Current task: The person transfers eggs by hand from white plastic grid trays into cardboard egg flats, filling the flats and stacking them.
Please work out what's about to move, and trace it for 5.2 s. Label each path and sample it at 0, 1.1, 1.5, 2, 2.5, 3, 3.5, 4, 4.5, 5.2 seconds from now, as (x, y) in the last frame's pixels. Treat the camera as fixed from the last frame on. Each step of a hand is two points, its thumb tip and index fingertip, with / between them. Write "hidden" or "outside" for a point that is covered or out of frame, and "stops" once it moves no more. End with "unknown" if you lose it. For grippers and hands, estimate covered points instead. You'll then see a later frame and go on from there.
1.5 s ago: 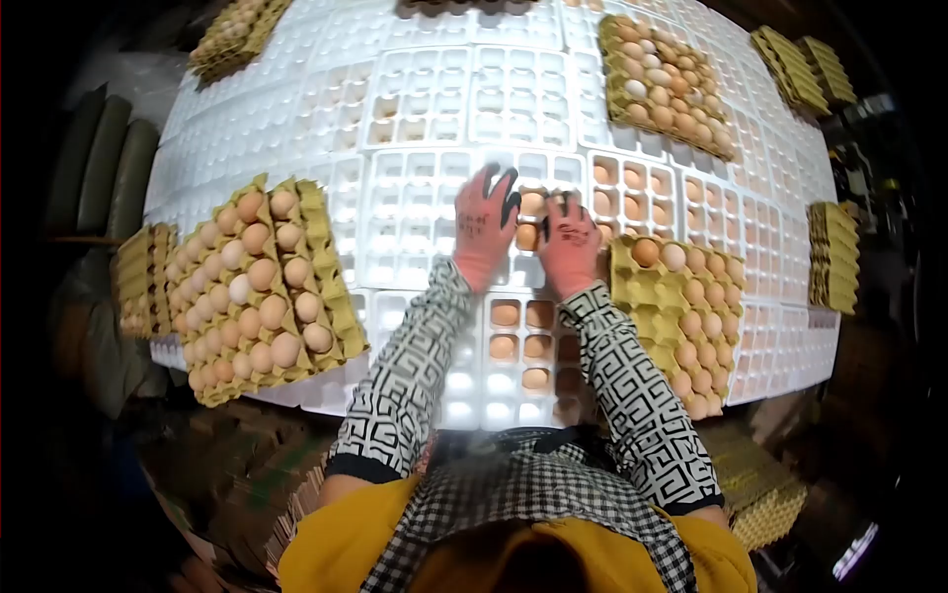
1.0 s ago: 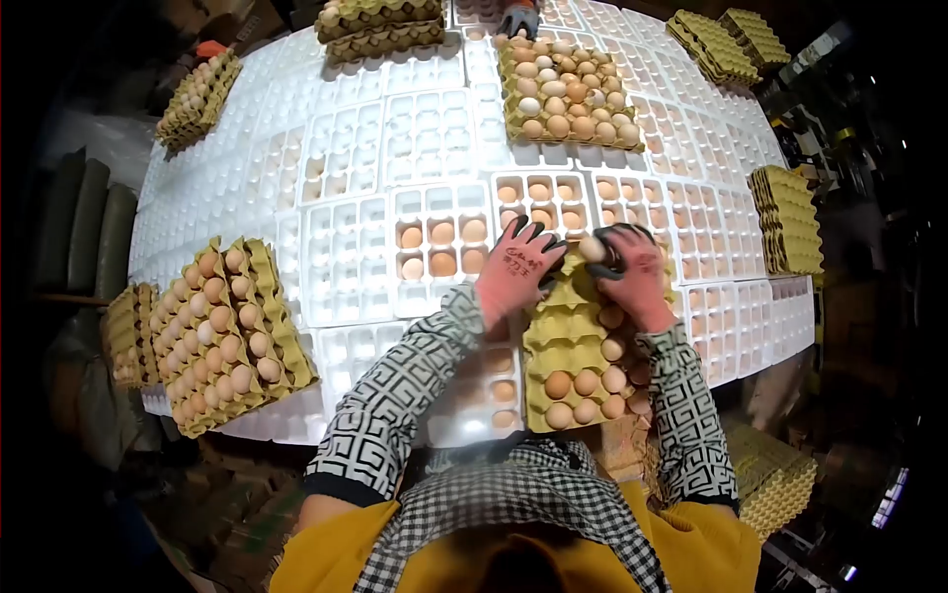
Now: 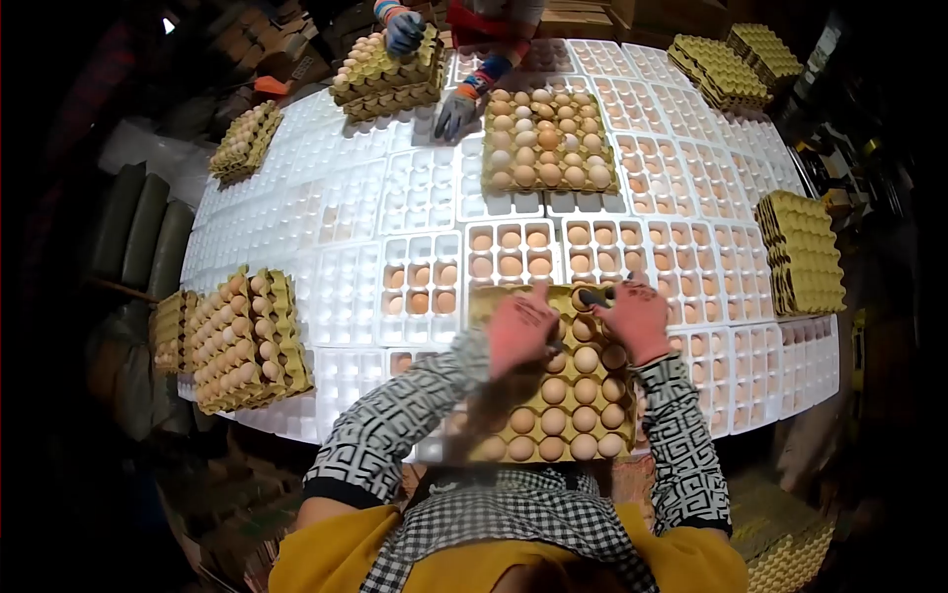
brown egg: (613, 388) (613, 388) (613, 388) (613, 388) (613, 388) (613, 388) (613, 388) (614, 386) (596, 196) hidden
brown egg: (613, 357) (613, 357) (613, 357) (613, 357) (613, 357) (613, 357) (677, 355) hidden hidden hidden
brown egg: (554, 360) (554, 360) (554, 360) (554, 360) (554, 360) (539, 330) (531, 343) hidden hidden hidden
brown egg: (584, 329) (584, 329) (584, 329) (584, 329) (584, 329) (584, 329) (562, 309) hidden hidden hidden
brown egg: (614, 327) (614, 327) (614, 327) (614, 327) (614, 327) (649, 330) (685, 387) hidden hidden hidden
left hand: (547, 343)/(543, 318) (392, 253)/(383, 241) (381, 219)/(381, 210) (393, 211)/(392, 204) (438, 234)/(436, 211) (547, 340)/(553, 314) (561, 332)/(571, 294) (583, 363)/(586, 333) (571, 181)/(569, 163) (564, 210)/(569, 188)
right hand: (592, 309)/(615, 299) (421, 255)/(437, 241) (423, 221)/(426, 199) (536, 258)/(537, 222) (635, 374)/(656, 345) (668, 340)/(662, 321) (688, 378)/(687, 338) (625, 393)/(621, 374) (607, 204)/(610, 190) (661, 274)/(659, 253)

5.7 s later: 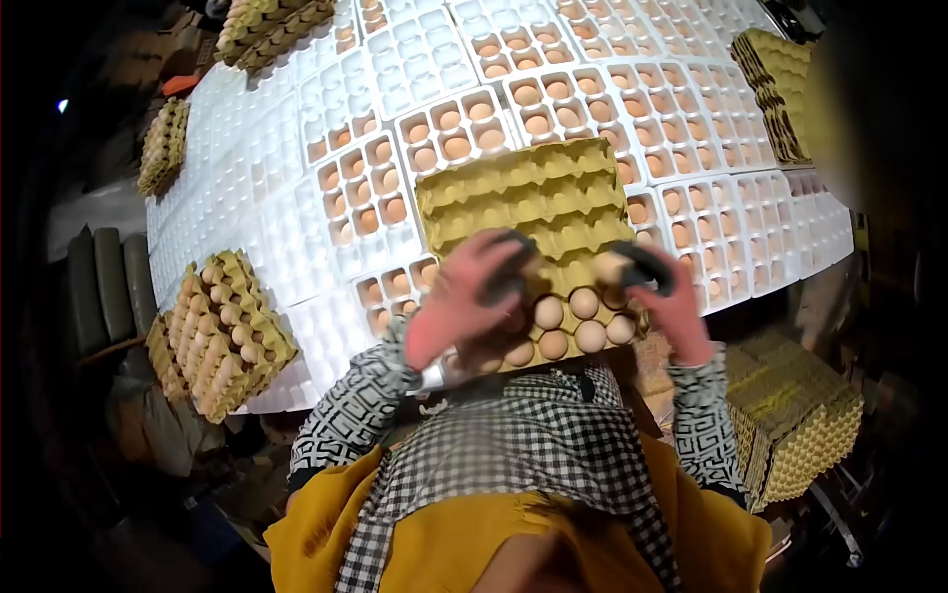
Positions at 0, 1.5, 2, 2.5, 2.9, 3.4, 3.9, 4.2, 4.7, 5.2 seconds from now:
dark brown egg: (479, 327) (479, 327) (479, 327) (479, 327) (479, 327) (479, 327) (454, 320) hidden hidden hidden
brown egg: (518, 351) (518, 351) (518, 351) (518, 351) (518, 351) (518, 351) (518, 351) (514, 346) (438, 280) hidden
brown egg: (552, 344) (552, 344) (552, 344) (552, 344) (552, 344) (439, 322) (426, 329) hidden hidden hidden
brown egg: (590, 337) (590, 337) (590, 337) (590, 337) (590, 337) (586, 338) (558, 309) hidden hidden hidden
brown egg: (621, 329) (621, 329) (621, 329) (621, 329) (621, 329) (621, 329) (583, 328) hidden hidden hidden
brown egg: (548, 311) (411, 85) hidden hidden hidden hidden hidden hidden hidden hidden
brown egg: (584, 302) (506, 12) hidden hidden hidden hidden hidden hidden hidden hidden
left hand: (517, 297)/(519, 242) (405, 91)/(390, 76) (370, 70)/(364, 70) (380, 105)/(371, 84) (525, 361)/(538, 309) (447, 328)/(453, 296) (438, 340)/(438, 303) (448, 372)/(447, 330) (397, 326)/(389, 300) (317, 289)/(316, 271)
right hand: (628, 286)/(626, 244) (513, 15)/(520, 4) (429, 70)/(421, 46) (472, 57)/(462, 25) (636, 363)/(630, 311) (601, 381)/(599, 322) (570, 337)/(554, 291) (521, 355)/(509, 343) (437, 296)/(438, 274) (350, 309)/(347, 269)

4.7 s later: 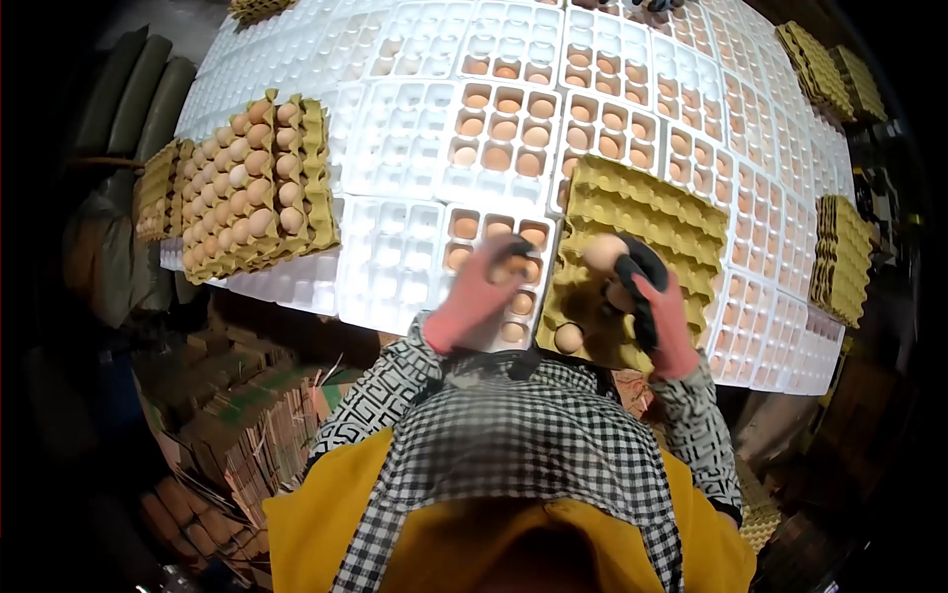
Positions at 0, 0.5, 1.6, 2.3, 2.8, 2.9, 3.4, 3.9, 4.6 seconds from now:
yellow cardboard egg flat: (637, 259) (637, 259) (637, 259) (637, 257) (768, 288) stops
brown egg: (569, 338) hidden (549, 353) (514, 338) hidden hidden hidden hidden hidden
left hand: (518, 272)/(522, 243) (421, 191)/(425, 173) (429, 328)/(425, 311) (465, 319)/(465, 300) (569, 309)/(574, 271) (572, 309)/(575, 273) (536, 230)/(564, 231) (555, 243)/(545, 217) (475, 30)/(462, 18)
right hand: (622, 266)/(613, 248) (469, 230)/(484, 190) (560, 378)/(564, 352) (638, 385)/(632, 353) (750, 348)/(763, 323) (693, 321)/(705, 290) (651, 247)/(660, 215) (620, 201)/(623, 167) (555, 87)/(569, 72)

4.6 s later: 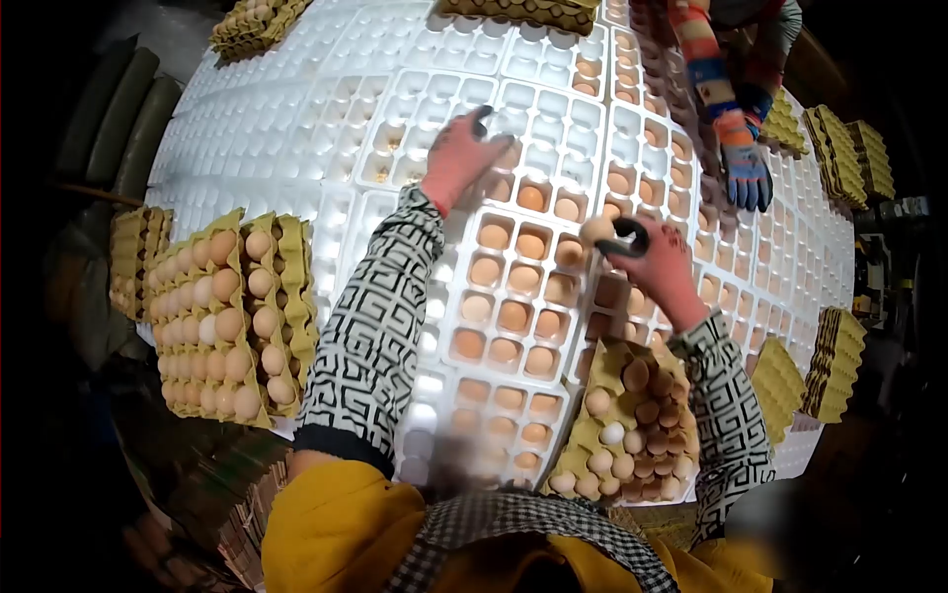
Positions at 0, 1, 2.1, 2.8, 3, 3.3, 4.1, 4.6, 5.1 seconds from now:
left hand: (503, 138)/(485, 113) (634, 394)/(660, 357) (643, 431)/(649, 399) (326, 155)/(318, 148) (364, 196)/(348, 175) (383, 208)/(376, 190) (696, 418)/(719, 391) (700, 427)/(709, 399) (614, 446)/(635, 413)
right hand: (599, 253)/(616, 225) (669, 406)/(687, 366) (673, 439)/(680, 417) (383, 152)/(406, 132) (416, 176)/(422, 148) (503, 230)/(519, 187) (711, 406)/(720, 382) (708, 438)/(726, 406) (688, 465)/(697, 442)

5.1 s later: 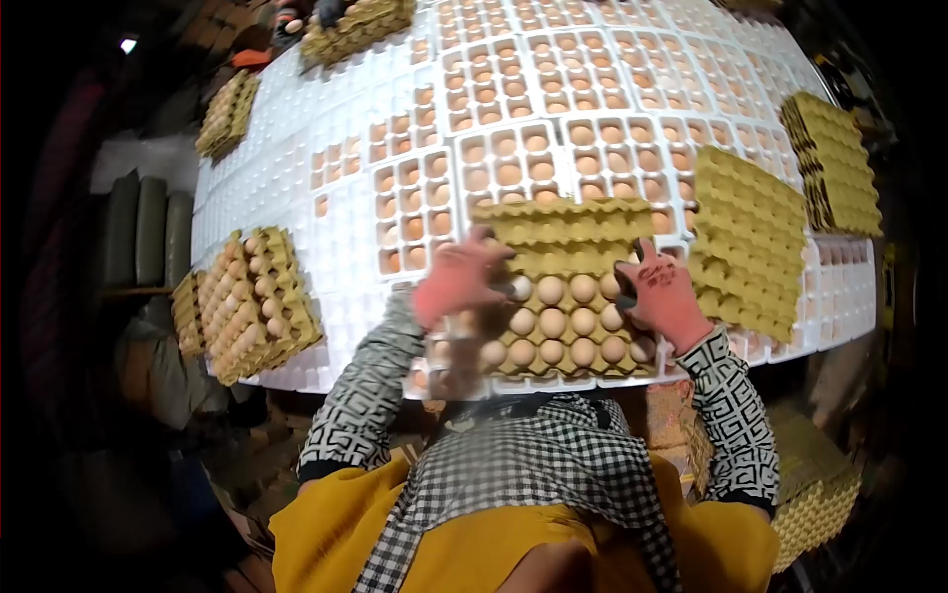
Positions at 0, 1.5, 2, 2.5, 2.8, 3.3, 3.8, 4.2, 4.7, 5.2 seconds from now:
white egg: (520, 288) (520, 288) (519, 289) (474, 304) (479, 309) (473, 301) (512, 255) (546, 223) stops
left hand: (499, 290)/(505, 252) (353, 199)/(336, 185) (511, 306)/(508, 249) (452, 323)/(454, 263) (447, 335)/(454, 266) (460, 326)/(461, 294) (505, 270)/(507, 235) (530, 348)/(536, 302) (575, 329)/(570, 303) (341, 269)/(332, 269)
right hand: (631, 304)/(627, 274) (568, 272)/(576, 236) (616, 309)/(628, 267) (604, 305)/(589, 262) (570, 322)/(569, 315) (553, 332)/(546, 318) (658, 328)/(648, 305) (670, 349)/(666, 326) (700, 317)/(664, 304) (483, 315)/(486, 283)

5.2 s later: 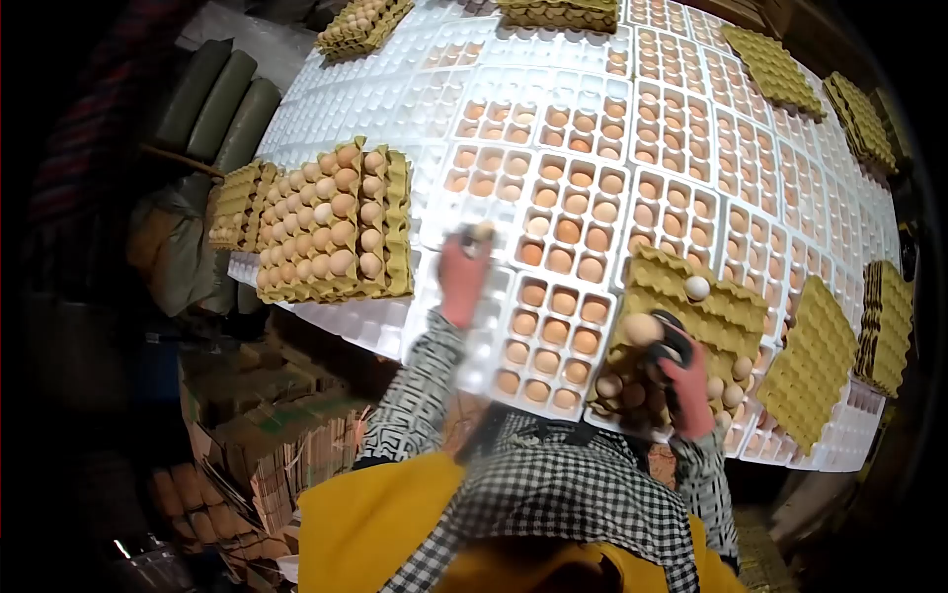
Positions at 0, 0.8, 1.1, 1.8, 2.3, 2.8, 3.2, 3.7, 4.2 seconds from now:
left hand: (491, 238)/(474, 232) (473, 216)/(464, 210) (607, 289)/(612, 256) (706, 427)/(710, 405) (672, 403)/(677, 390) (463, 287)/(443, 257) (417, 311)/(425, 288) (468, 315)/(464, 294) (601, 414)/(623, 388)
right hand: (651, 354)/(655, 324) (527, 284)/(535, 252) (723, 397)/(750, 375) (769, 403)/(777, 377) (715, 441)/(730, 415) (526, 324)/(526, 292) (459, 259)/(445, 241) (543, 352)/(553, 315) (658, 424)/(678, 395)

